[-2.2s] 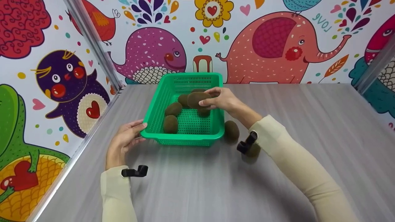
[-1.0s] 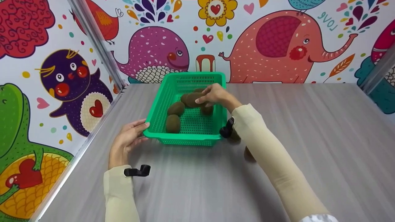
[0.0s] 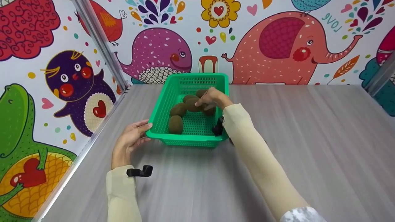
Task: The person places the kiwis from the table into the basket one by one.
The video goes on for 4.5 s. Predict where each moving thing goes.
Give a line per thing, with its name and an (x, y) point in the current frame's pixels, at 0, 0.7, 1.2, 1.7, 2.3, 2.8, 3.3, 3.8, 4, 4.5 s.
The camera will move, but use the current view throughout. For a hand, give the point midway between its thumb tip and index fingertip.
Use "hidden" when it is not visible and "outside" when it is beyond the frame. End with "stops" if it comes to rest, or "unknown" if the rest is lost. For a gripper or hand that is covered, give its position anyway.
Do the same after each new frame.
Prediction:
right hand: (197, 107) (193, 100) (190, 101) (204, 104) (224, 113) (239, 126) (249, 133) (252, 139) (256, 138) (260, 138)

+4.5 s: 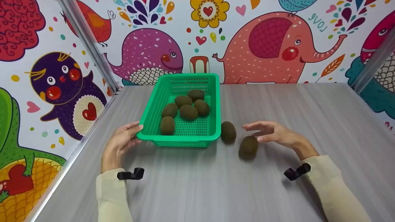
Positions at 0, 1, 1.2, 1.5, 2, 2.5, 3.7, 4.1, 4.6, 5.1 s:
brown kiwi: (248, 147) (248, 147) (248, 147) (248, 147) (247, 149) (249, 149) (242, 131) (240, 125) (237, 124) (230, 122)
right hand: (251, 137) (249, 145) (250, 145) (250, 148) (249, 147) (251, 149) (246, 133) (243, 128) (239, 127) (232, 124)

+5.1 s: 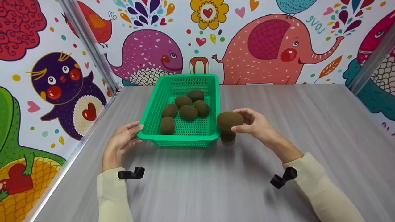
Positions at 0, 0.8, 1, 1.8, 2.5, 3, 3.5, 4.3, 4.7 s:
brown kiwi: (230, 121) (216, 118) (212, 116) (200, 107) (190, 109) (188, 111) (186, 112) (196, 127) (196, 127)
right hand: (232, 123) (217, 121) (213, 119) (201, 110) (193, 112) (190, 116) (189, 117) (190, 121) (189, 117)

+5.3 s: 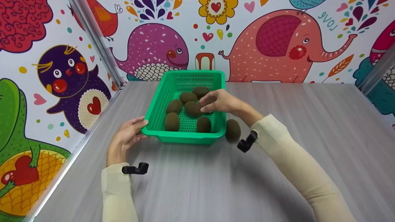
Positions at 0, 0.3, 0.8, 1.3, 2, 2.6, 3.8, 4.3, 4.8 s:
brown kiwi: (233, 129) (233, 129) (233, 129) (233, 129) (233, 129) (233, 129) (233, 129) (235, 128) (238, 122)
right hand: (200, 110) (208, 109) (218, 115) (226, 120) (230, 122) (233, 124) (231, 129) (234, 129) (236, 124)

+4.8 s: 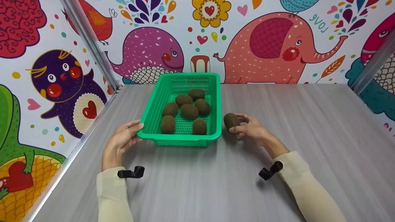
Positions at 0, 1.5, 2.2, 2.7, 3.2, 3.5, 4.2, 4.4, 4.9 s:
brown kiwi: (232, 123) (228, 112) (217, 112) (205, 114) (194, 102) (189, 101) (184, 104) (184, 107) (185, 113)
right hand: (232, 126) (229, 115) (218, 114) (206, 117) (194, 105) (190, 103) (184, 106) (184, 109) (185, 115)

